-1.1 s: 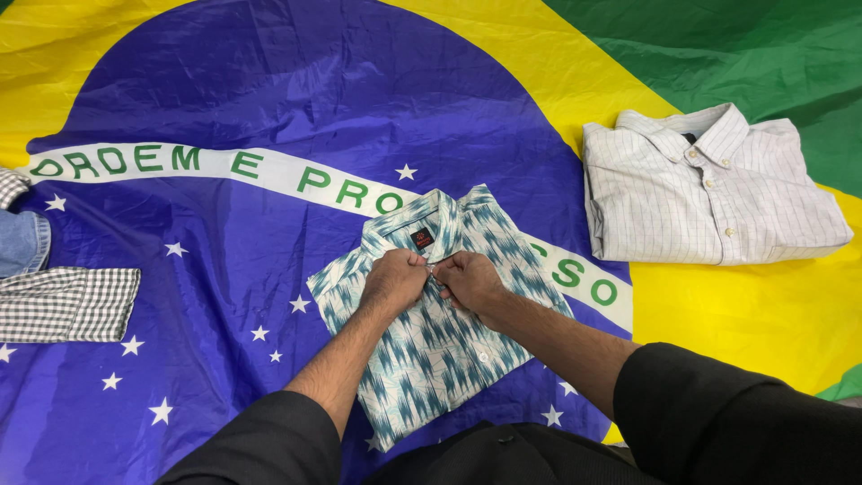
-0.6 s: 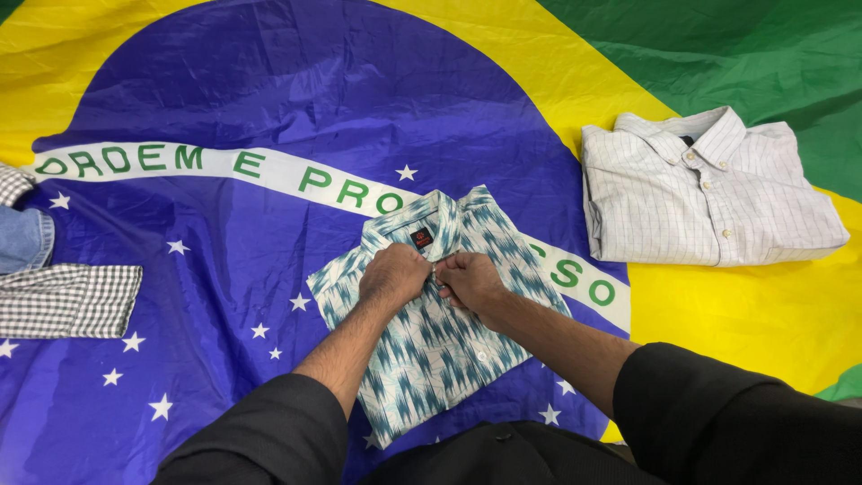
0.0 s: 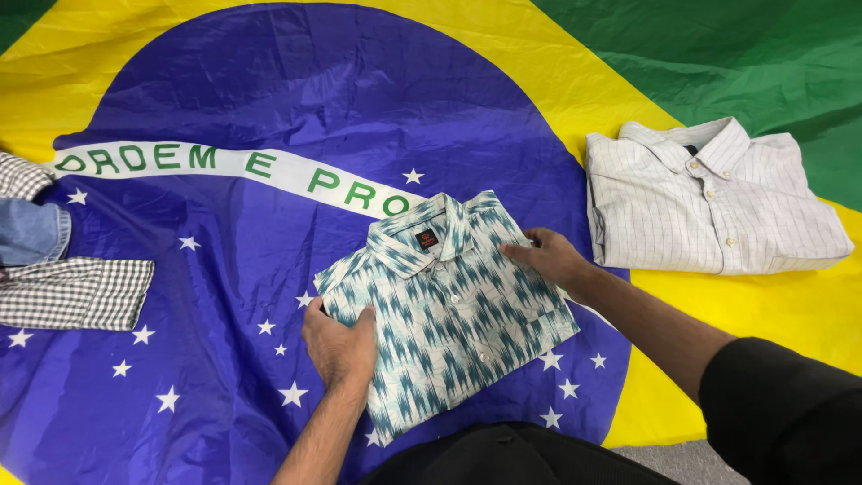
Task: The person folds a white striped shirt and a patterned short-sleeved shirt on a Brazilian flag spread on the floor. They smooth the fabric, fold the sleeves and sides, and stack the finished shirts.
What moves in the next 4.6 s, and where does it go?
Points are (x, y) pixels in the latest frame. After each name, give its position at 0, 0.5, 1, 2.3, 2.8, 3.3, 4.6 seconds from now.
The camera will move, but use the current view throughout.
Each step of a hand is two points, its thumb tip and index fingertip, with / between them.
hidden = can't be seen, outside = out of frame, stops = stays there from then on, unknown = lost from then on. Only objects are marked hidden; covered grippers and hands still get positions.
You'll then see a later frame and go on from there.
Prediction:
teal and white patterned shirt: (444, 317) (452, 298) (547, 255) (645, 199) (671, 190) stops
left hand: (371, 309)/(314, 301) (374, 279)/(366, 266) (468, 228)/(462, 208) (581, 261)/(566, 213) (548, 299)/(537, 274) (442, 329)/(441, 315) outside
right hand: (502, 248)/(523, 241) (507, 240)/(507, 228) (624, 216)/(621, 203) (623, 238)/(647, 196) (615, 245)/(615, 223) (456, 320)/(448, 303) (134, 262)/(137, 237)

